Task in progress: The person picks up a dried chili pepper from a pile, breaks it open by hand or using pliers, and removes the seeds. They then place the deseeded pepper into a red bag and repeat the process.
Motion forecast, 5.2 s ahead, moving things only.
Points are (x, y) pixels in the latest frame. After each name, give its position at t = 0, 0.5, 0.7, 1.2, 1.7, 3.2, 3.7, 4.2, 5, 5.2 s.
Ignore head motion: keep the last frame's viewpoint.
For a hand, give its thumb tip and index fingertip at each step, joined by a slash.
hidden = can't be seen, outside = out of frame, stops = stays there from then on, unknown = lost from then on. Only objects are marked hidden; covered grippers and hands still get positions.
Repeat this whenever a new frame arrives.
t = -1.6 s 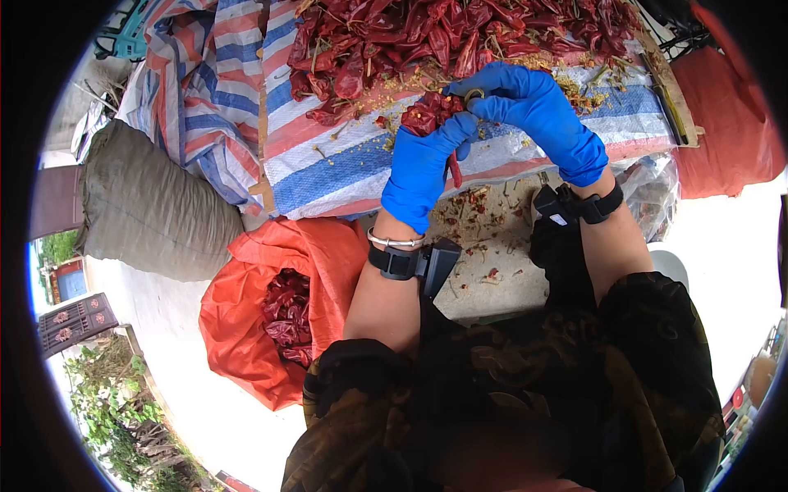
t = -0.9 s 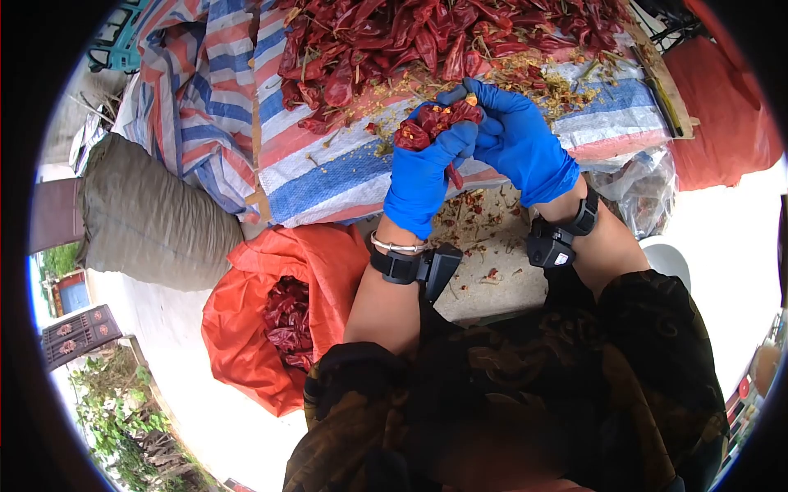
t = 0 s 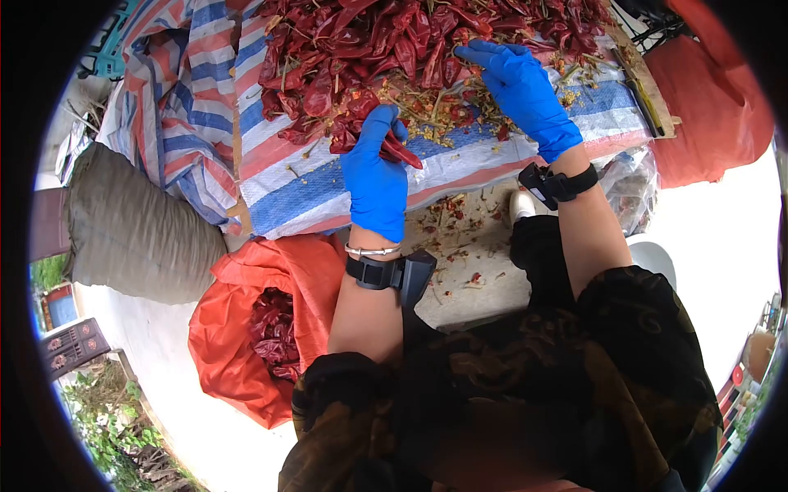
bunch of dried red chili peppers: (362, 129) (360, 128) (355, 125) (362, 124) (386, 126) (367, 120) (363, 122) (370, 121) (366, 122) (379, 116)
dried red chili pepper: hidden (435, 82) (437, 59) (397, 101) (421, 125) hidden hidden hidden hidden hidden
dried red chili pepper: hidden hidden hidden hidden hidden (472, 75) (416, 104) (414, 114) (395, 98) (407, 98)
left hand: (379, 118)/(386, 110) (378, 119)/(382, 110) (376, 118)/(380, 108) (389, 116)/(386, 101) (401, 120)/(416, 114) (385, 121)/(388, 119) (384, 113)/(386, 106) (392, 113)/(397, 105) (397, 113)/(364, 105) (417, 122)/(407, 111)
right hand: (495, 75)/(469, 48) (452, 88)/(437, 67) (454, 69)/(451, 54) (417, 111)/(413, 93) (443, 105)/(426, 98) (491, 79)/(484, 62) (437, 100)/(409, 80) (423, 121)/(392, 94) (420, 118)/(419, 98) (426, 105)/(428, 93)

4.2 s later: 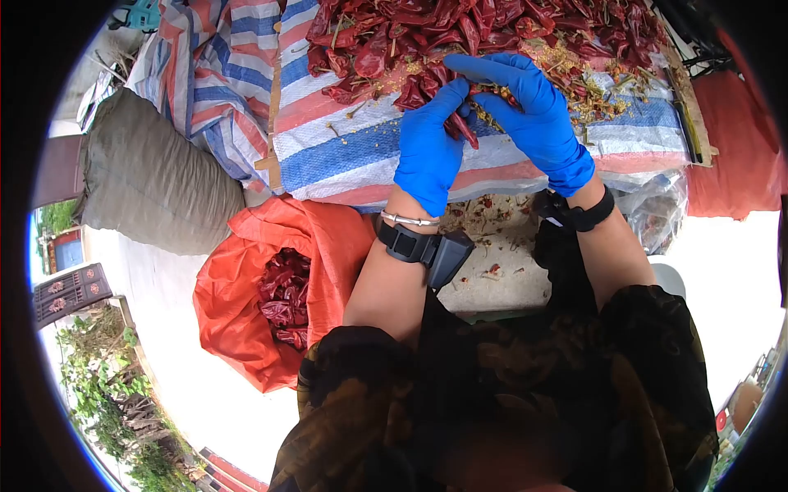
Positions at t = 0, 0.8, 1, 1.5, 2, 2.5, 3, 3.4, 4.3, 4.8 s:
bunch of dried red chili peppers: (428, 90) (426, 89) (439, 86) (442, 87) (428, 85) (409, 90) (403, 94) (398, 92) (377, 95) (404, 88)
dried red chili pepper: (478, 90) (460, 70) (471, 73) (493, 99) (457, 80) (417, 82) (409, 86) (406, 88) (393, 86) hidden
dried red chili pepper: hidden hidden hidden hidden hidden hidden hidden hidden (466, 60) (432, 76)
left hand: (453, 86)/(458, 79) (459, 86)/(427, 71) (478, 99)/(469, 87) (479, 96)/(477, 87) (441, 87)/(446, 82) (402, 86)/(404, 79) (392, 88)/(395, 78) (389, 89)/(392, 77) (370, 87)/(371, 81) (414, 78)/(415, 68)
right hand: (486, 99)/(462, 64) (483, 95)/(485, 75) (492, 83)/(494, 72) (516, 78)/(496, 79) (597, 47)/(596, 40) (561, 64)/(551, 40) (508, 90)/(503, 79) (593, 50)/(589, 38) (483, 77)/(489, 56) (468, 98)/(455, 71)

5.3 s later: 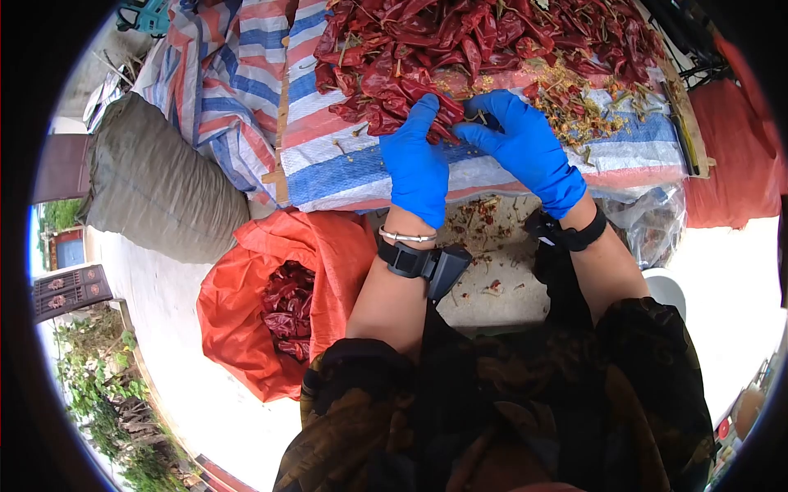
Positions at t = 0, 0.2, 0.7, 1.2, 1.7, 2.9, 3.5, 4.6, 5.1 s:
bunch of dried red chili peppers: (406, 108) (414, 108) (435, 113) (421, 111) (321, 137) hidden hidden hidden hidden
dried red chili pepper: (443, 106) (446, 107) (446, 132) (431, 131) hidden hidden hidden hidden hidden
small bunch of dried red chili peppers: hidden hidden hidden hidden hidden hidden (502, 77) (418, 88) (414, 90)
dried red chili pepper: hidden hidden hidden hidden hidden hidden hidden (482, 76) (472, 47)
left hand: (425, 103)/(420, 91) (429, 104)/(428, 92) (428, 112)/(446, 98) (416, 108)/(437, 96) (329, 134)/(324, 122) (473, 91)/(448, 65) (458, 94)/(457, 80) (428, 85)/(428, 77) (432, 84)/(426, 77)
right hand: (466, 130)/(472, 105) (468, 134)/(473, 120) (483, 130)/(479, 138) (506, 96)/(500, 102) (548, 76)/(562, 41) (516, 84)/(507, 45) (500, 82)/(501, 61) (486, 79)/(482, 52) (483, 79)/(482, 35)

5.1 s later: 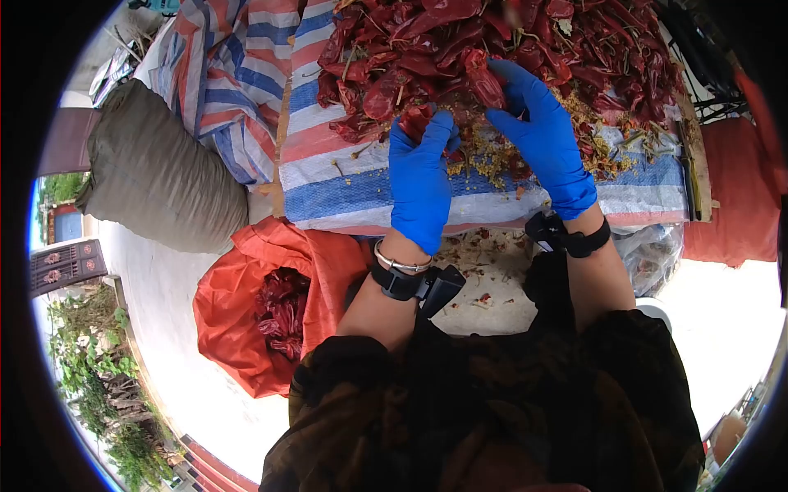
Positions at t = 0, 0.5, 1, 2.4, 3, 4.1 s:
small bunch of dried red chili peppers: (417, 123) (442, 134) (464, 155) (458, 152) (462, 159) (444, 133)
dried red chili pepper: (484, 81) (460, 124) (482, 135) hidden hidden hidden
left hand: (437, 120)/(431, 109) (461, 131)/(460, 118) (473, 148)/(476, 131) (467, 129)/(485, 144) (474, 134)/(481, 158) (459, 121)/(448, 109)
right hand: (491, 117)/(496, 68) (487, 124)/(480, 97) (501, 110)/(483, 112) (499, 115)/(491, 105) (510, 114)/(503, 115) (493, 142)/(485, 128)

